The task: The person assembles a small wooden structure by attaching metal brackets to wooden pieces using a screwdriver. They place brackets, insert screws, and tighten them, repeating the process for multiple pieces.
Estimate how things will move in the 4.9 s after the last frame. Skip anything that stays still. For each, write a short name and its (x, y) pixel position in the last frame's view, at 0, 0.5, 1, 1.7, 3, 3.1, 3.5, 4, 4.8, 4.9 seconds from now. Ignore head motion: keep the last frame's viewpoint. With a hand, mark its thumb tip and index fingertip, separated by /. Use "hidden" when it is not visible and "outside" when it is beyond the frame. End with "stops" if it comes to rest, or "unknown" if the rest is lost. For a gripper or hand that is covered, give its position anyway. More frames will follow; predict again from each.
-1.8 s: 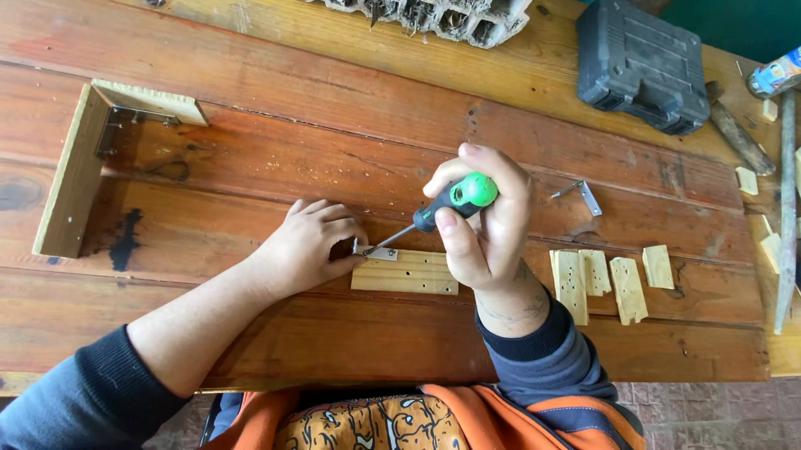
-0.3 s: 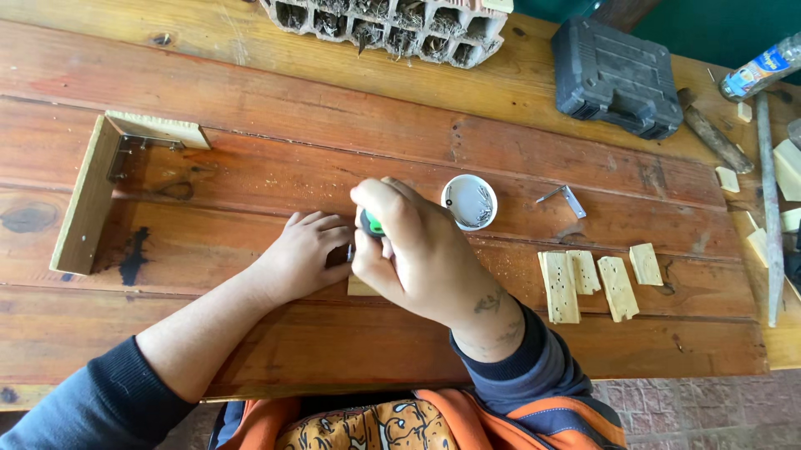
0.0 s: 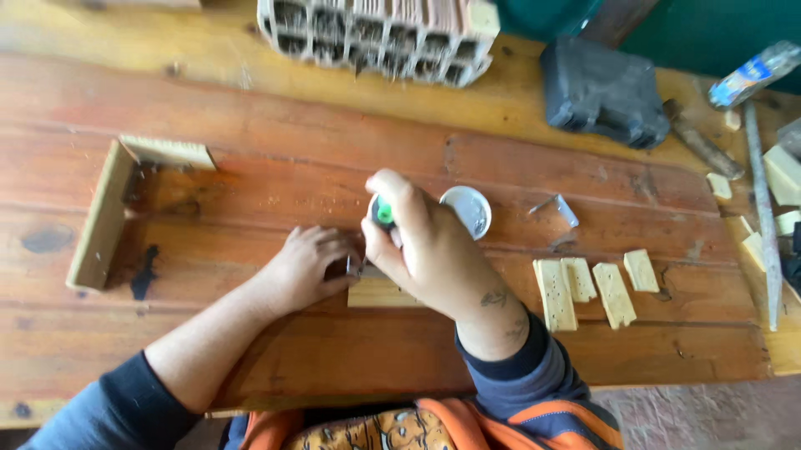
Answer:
green and black screwdriver: (380, 216) (374, 220) (377, 229) (376, 216) (387, 230) (389, 226) (395, 229) (388, 240) (389, 242) (395, 243)
left hand: (358, 282)/(354, 253) (353, 284)/(352, 266) (352, 295)/(355, 267) (351, 300)/(360, 266) (354, 310)/(358, 264) (356, 311)/(357, 264) (353, 310)/(356, 265) (355, 314)/(354, 265) (353, 330)/(353, 264) (352, 324)/(353, 263)
right hand: (372, 221)/(368, 179) (346, 226)/(349, 176) (388, 216)/(354, 185) (347, 222)/(362, 177) (352, 223)/(369, 197) (351, 215)/(372, 192) (355, 213)/(392, 189) (375, 248)/(372, 209) (390, 249)/(371, 209) (395, 250)/(387, 213)

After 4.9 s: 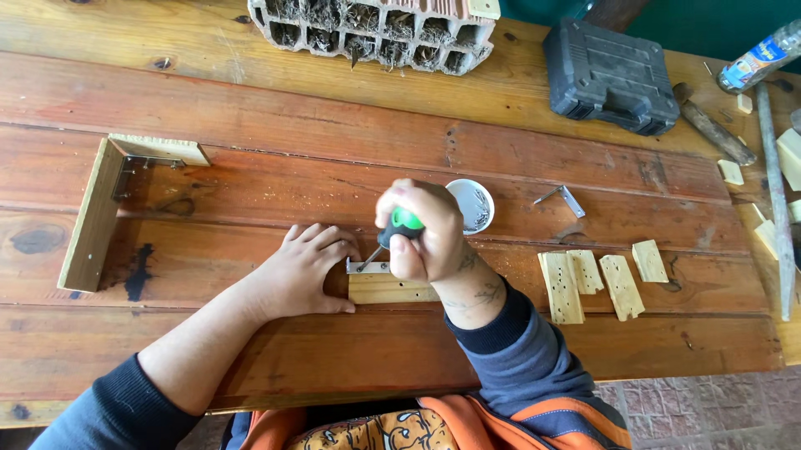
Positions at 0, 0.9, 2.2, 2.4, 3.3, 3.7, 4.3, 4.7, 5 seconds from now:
green and black screwdriver: (392, 233) (385, 246) (390, 216) (421, 209) (459, 198) (428, 214) (454, 176) (414, 213) (406, 223)
drilled wooden board with metal L-bracket: (397, 286) (397, 286) (397, 286) (397, 286) (387, 212) (374, 251) (294, 191) (285, 182) (259, 169)
left hand: (352, 316)/(352, 255) (348, 314)/(349, 258) (344, 312)/(350, 253) (345, 309)/(350, 250) (299, 258)/(318, 209) (354, 238)/(405, 250) (266, 177)/(313, 160) (248, 172)/(308, 147) (213, 163)/(275, 131)
right hand: (391, 240)/(383, 202) (404, 262)/(370, 218) (385, 218)/(399, 160) (422, 206)/(422, 175) (425, 213)/(419, 187) (395, 226)/(387, 209) (465, 181)/(462, 170) (436, 223)/(433, 205) (411, 238)/(416, 214)

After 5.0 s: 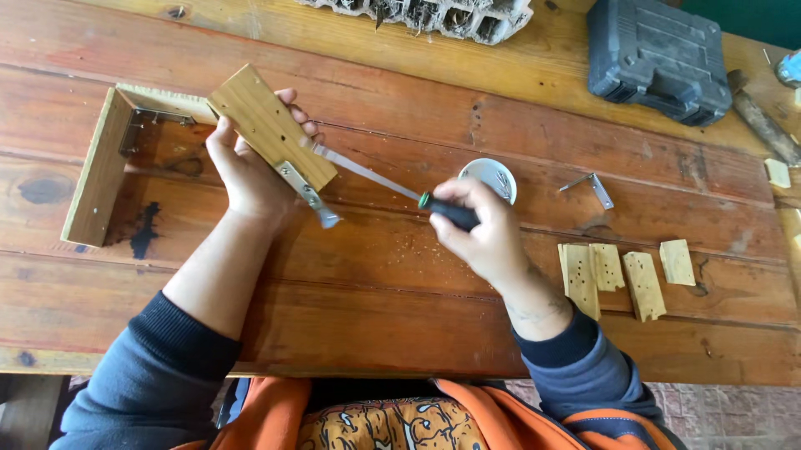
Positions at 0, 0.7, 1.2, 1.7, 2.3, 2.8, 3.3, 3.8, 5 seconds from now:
green and black screwdriver: (423, 200) (411, 225) (411, 223) (414, 218) (406, 227) (411, 237) (399, 231) (391, 238) (379, 235)
drilled wooden board with metal L-bracket: (273, 131) (283, 133) (287, 132) (291, 137) (295, 144) (301, 146) (301, 151) (299, 148) (296, 140)
left hand: (223, 121)/(291, 90) (230, 116)/(301, 93) (243, 121)/(304, 98) (263, 127)/(309, 107) (261, 120)/(315, 127) (269, 123)/(322, 126) (251, 119)/(323, 128) (249, 114)/(326, 120) (257, 112)/(319, 112)
right hand: (427, 217)/(434, 192) (431, 232)/(427, 225) (435, 229)/(432, 225) (433, 227)/(431, 216) (422, 237)/(411, 225) (419, 248)/(407, 216) (426, 246)/(401, 238) (412, 255)/(391, 244) (410, 257)/(382, 241)

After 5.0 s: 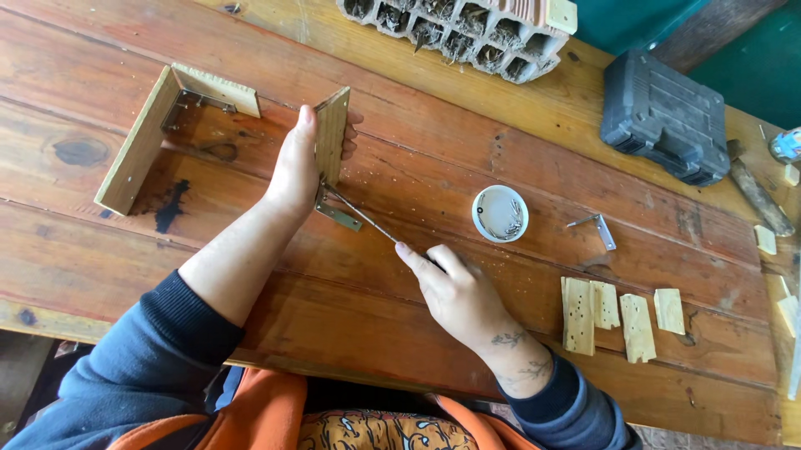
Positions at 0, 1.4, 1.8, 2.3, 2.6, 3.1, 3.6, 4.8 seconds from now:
green and black screwdriver: (397, 243) (405, 235) (401, 245) (412, 259) (408, 239) (392, 252) (409, 263) (410, 249)
drilled wooden board with metal L-bracket: (329, 143) (331, 150) (337, 156) (330, 145) (324, 143) (327, 142) (335, 146) (319, 161)
left hand: (305, 110)/(357, 120) (318, 118)/(357, 132) (336, 131)/(364, 138) (325, 116)/(354, 115) (313, 111)/(347, 117) (310, 107)/(352, 120) (325, 117)/(361, 124) (319, 123)/(322, 108)
right hand: (424, 269)/(400, 249) (424, 256)/(404, 239) (419, 266)/(403, 251) (425, 283)/(416, 251) (428, 260)/(406, 243) (410, 273)/(393, 257) (427, 267)/(406, 258) (435, 271)/(408, 253)

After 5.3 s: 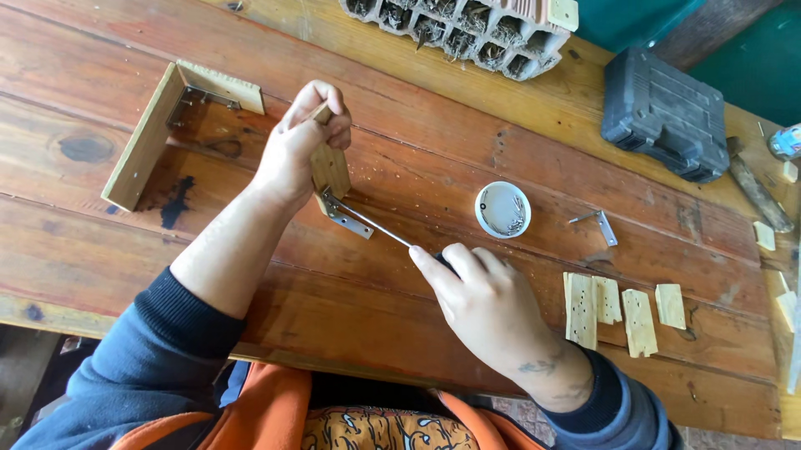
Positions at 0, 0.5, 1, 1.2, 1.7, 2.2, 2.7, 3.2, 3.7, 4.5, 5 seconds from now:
green and black screwdriver: (411, 246) (419, 247) (429, 255) (431, 247) (419, 252) (415, 255) (418, 256) (424, 260) (428, 249) stops
left hand: (334, 134)/(339, 109) (341, 140)/(346, 114) (332, 146)/(342, 120) (325, 137)/(332, 114) (327, 150)/(342, 123) (331, 147)/(340, 121) (325, 154)/(334, 121) (337, 154)/(345, 123) (324, 151)/(341, 118) (343, 154)/(350, 123) (333, 147)/(340, 114)
right hand: (438, 271)/(415, 255) (436, 260)/(420, 248) (446, 272)/(436, 248) (450, 259)/(435, 241) (450, 274)/(420, 254) (447, 280)/(416, 258) (433, 272)/(415, 253) (438, 283)/(439, 260) (450, 259)/(430, 254) (440, 265)/(439, 244) (447, 267)/(430, 258)

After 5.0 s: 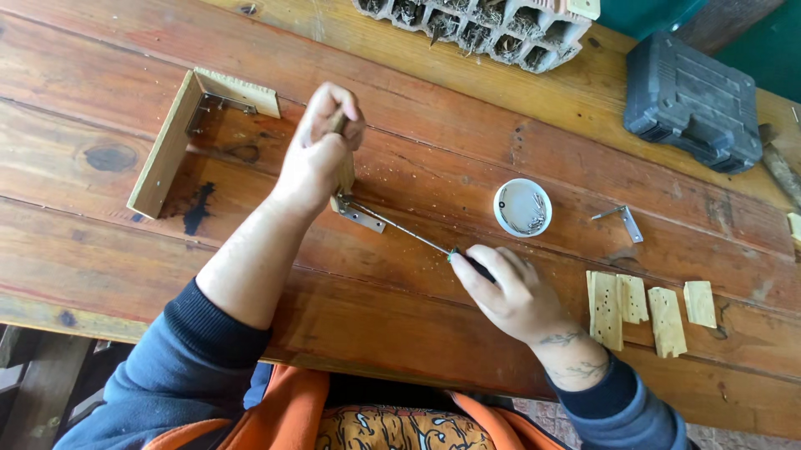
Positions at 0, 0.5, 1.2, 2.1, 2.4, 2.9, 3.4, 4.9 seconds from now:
left hand: (346, 148)/(352, 115) (347, 154)/(354, 121) (329, 146)/(338, 113) (342, 151)/(348, 121) (342, 150)/(346, 116) (327, 140)/(328, 110) (329, 149)/(337, 116) (356, 137)/(347, 120)
right hand: (465, 268)/(448, 259) (454, 265)/(455, 252) (461, 255)/(461, 234) (462, 257)/(451, 257) (465, 258)/(464, 238) (469, 253)/(449, 241) (455, 257)/(455, 259) (466, 250)/(467, 252)

